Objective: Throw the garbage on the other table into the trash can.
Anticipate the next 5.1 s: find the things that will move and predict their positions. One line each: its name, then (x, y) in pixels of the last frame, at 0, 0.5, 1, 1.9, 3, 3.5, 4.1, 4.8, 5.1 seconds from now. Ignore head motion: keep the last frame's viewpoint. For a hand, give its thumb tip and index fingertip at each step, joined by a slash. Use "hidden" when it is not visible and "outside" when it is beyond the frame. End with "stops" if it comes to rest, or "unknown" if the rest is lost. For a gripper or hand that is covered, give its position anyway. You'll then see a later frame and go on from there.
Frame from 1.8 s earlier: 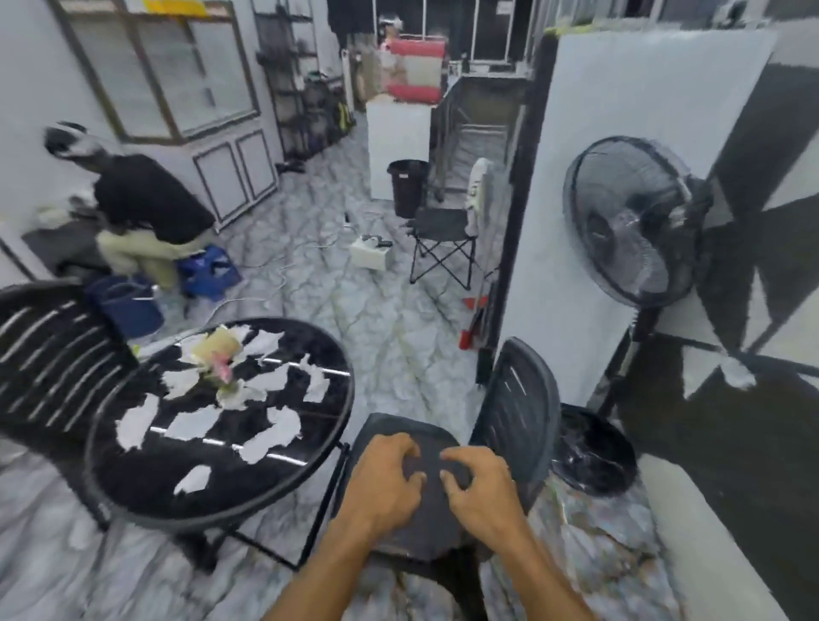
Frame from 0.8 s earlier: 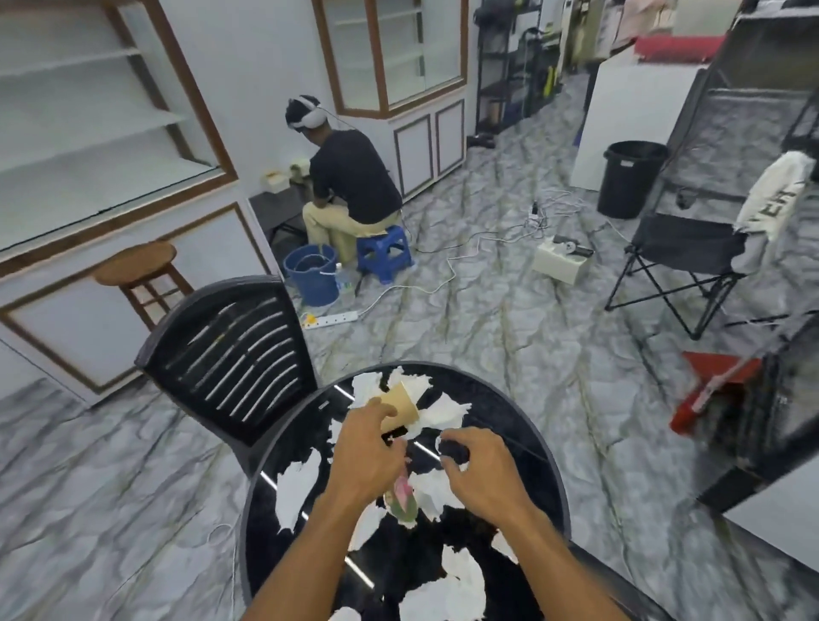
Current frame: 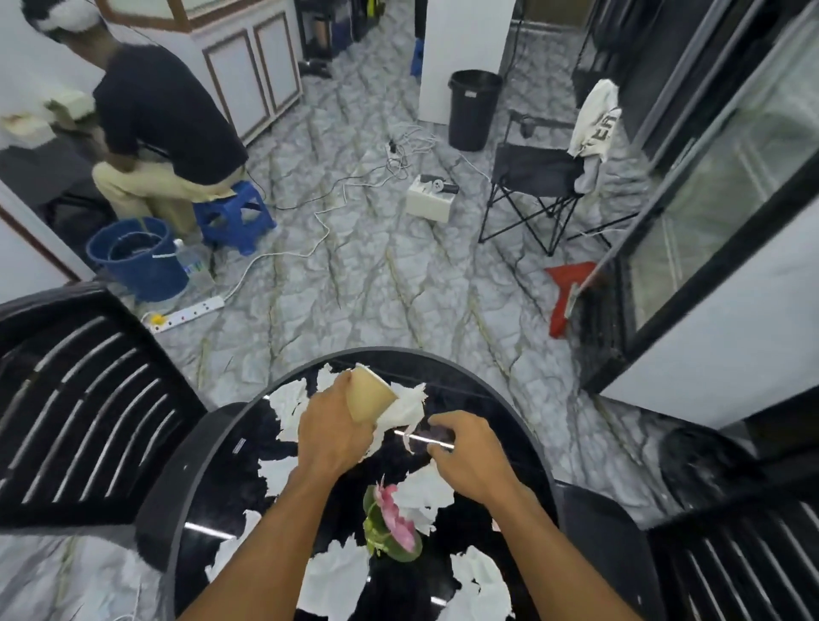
tan paper cup: (369, 394) (733, 479) outside hidden hidden hidden hidden hidden hidden
larger bunch of white tissues: (335, 579) (335, 579) (335, 579) (335, 579) (335, 579) (335, 579) (335, 579) (353, 572) (307, 600)
left hand: (374, 423)/(352, 372) (805, 571)/(778, 465) outside unknown
right hand: (435, 444)/(429, 434) outside unknown

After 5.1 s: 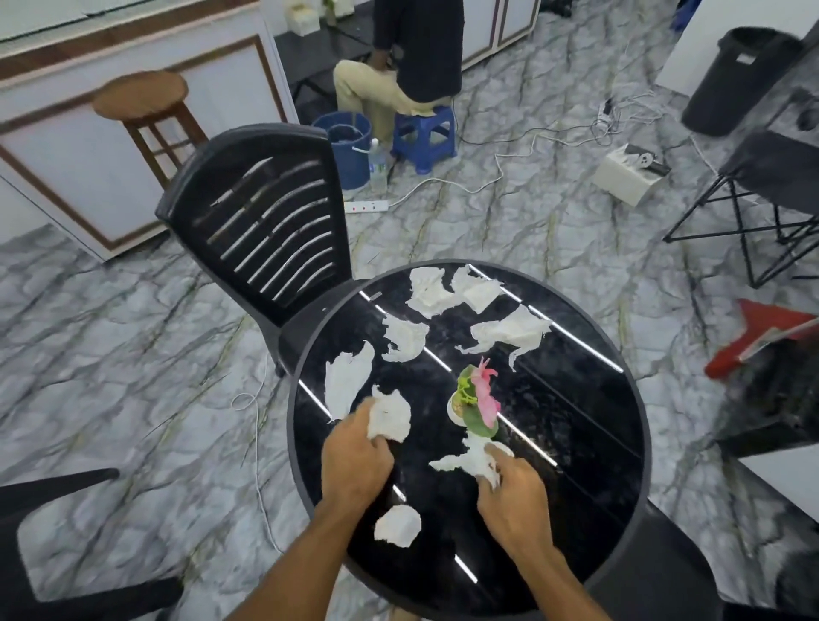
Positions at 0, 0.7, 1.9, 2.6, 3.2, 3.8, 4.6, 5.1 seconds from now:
larger bunch of white tissues: (389, 416) (412, 479) hidden hidden hidden hidden hidden hidden
left hand: (373, 435)/(377, 396) (377, 493)/(385, 498) unknown
right hand: (484, 482)/(482, 451) (453, 525)/(432, 517) unknown

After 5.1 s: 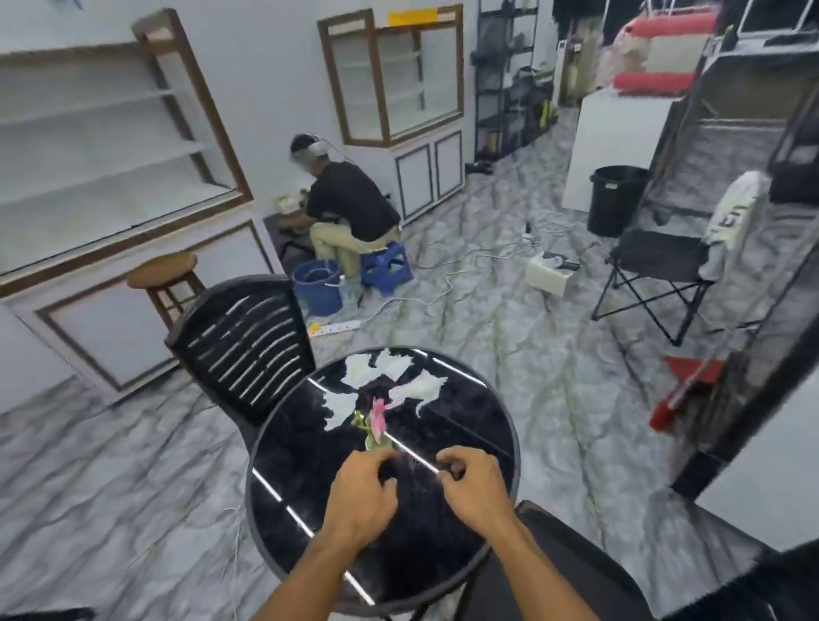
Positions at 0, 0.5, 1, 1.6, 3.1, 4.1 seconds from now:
smaller bunch of white tissues: (388, 371) (388, 371) (402, 397) (385, 390) hidden hidden
left hand: (394, 479)/(398, 454) (343, 392)/(340, 372) (336, 410)/(344, 411) (345, 388)/(352, 391) unknown
right hand: (440, 473)/(434, 462) (404, 388)/(400, 379) (413, 398)/(406, 396) (402, 385)/(394, 386) unknown

